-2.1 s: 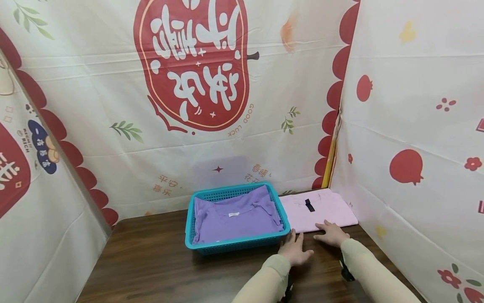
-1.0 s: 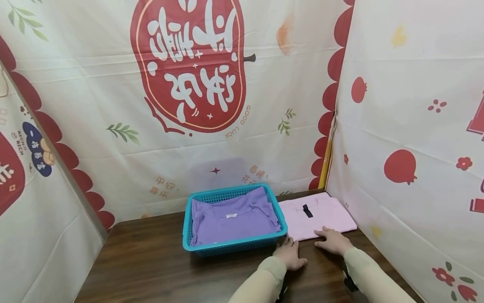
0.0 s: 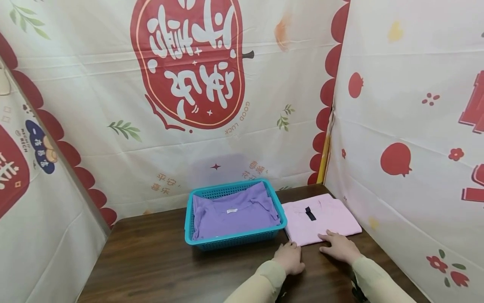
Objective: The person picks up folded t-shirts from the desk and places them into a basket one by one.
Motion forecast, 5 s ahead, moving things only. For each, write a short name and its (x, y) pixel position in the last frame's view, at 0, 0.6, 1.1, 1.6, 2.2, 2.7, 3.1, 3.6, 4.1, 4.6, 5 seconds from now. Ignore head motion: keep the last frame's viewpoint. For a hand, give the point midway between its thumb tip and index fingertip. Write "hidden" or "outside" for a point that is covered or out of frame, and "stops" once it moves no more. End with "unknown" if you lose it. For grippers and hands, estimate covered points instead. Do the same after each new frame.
folded pink t-shirt: (320, 219) (321, 221) (321, 220) (321, 221) (323, 227) (325, 232) (327, 238) (328, 241) (330, 247) (332, 252) (331, 253)
left hand: (310, 258) (311, 253) (316, 247) (316, 251) (317, 257) unknown
right hand: (327, 243) (327, 241) (331, 226) (333, 229) (336, 234) (339, 240) (342, 245) (343, 249) (347, 257) (351, 263) (349, 259)

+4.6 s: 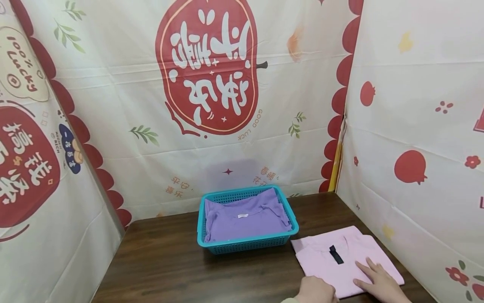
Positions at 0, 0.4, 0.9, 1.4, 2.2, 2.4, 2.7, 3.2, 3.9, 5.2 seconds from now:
folded pink t-shirt: (344, 260) (344, 260) (344, 261) (343, 261) (338, 265) (337, 267) (332, 269) (325, 272) (309, 274) (280, 278)
left hand: outside (337, 288) (347, 275) (345, 282) (339, 287) (337, 289) (331, 291) (324, 294) (306, 295) (274, 299)
right hand: (364, 273) (362, 268) (355, 257) (355, 262) (351, 266) (349, 269) (346, 271) (338, 273) (325, 278) (299, 285)

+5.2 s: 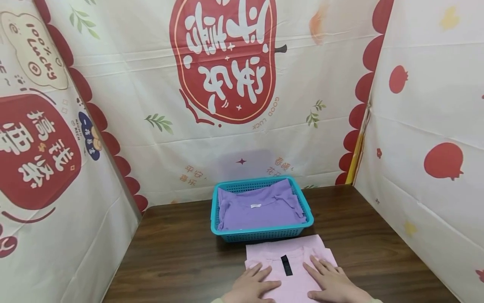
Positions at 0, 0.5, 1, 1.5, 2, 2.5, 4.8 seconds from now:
folded pink t-shirt: (293, 271) (280, 272) (274, 273) stops
left hand: (286, 291) (273, 292) (267, 293) (260, 291) (237, 269) (234, 269) (244, 275)
right hand: (312, 278) (300, 281) (295, 283) (298, 279) (311, 255) (320, 259) (305, 262)

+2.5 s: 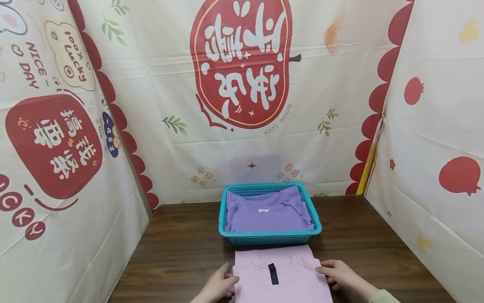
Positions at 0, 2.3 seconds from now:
left hand: (240, 271) (250, 278)
right hand: (327, 267) (311, 269)

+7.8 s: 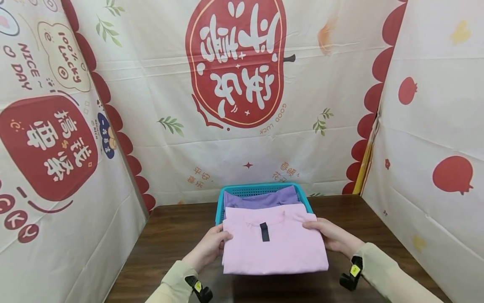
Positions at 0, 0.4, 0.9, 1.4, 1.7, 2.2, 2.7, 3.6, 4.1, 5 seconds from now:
folded pink t-shirt: (272, 239) (272, 232) (272, 226) (271, 220) (270, 216) (268, 208) (267, 203) (265, 195) (265, 194) (265, 199)
left hand: (242, 232) (242, 225) (242, 219) (243, 214) (242, 210) (240, 204) (239, 199) (239, 189) (239, 187) (241, 192)
right hand: (308, 223) (308, 217) (308, 210) (307, 205) (306, 201) (304, 194) (303, 189) (299, 183) (297, 182) (299, 188)

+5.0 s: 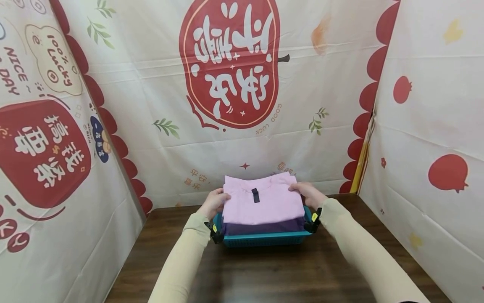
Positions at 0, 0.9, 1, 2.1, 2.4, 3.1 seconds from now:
folded pink t-shirt: (262, 200) (262, 205) (262, 205) (263, 211) stops
left hand: (238, 194) (239, 198) (239, 198) (241, 203) (241, 205) (241, 210)
right hand: (296, 189) (295, 193) (294, 193) (298, 200) (297, 202) (298, 205)

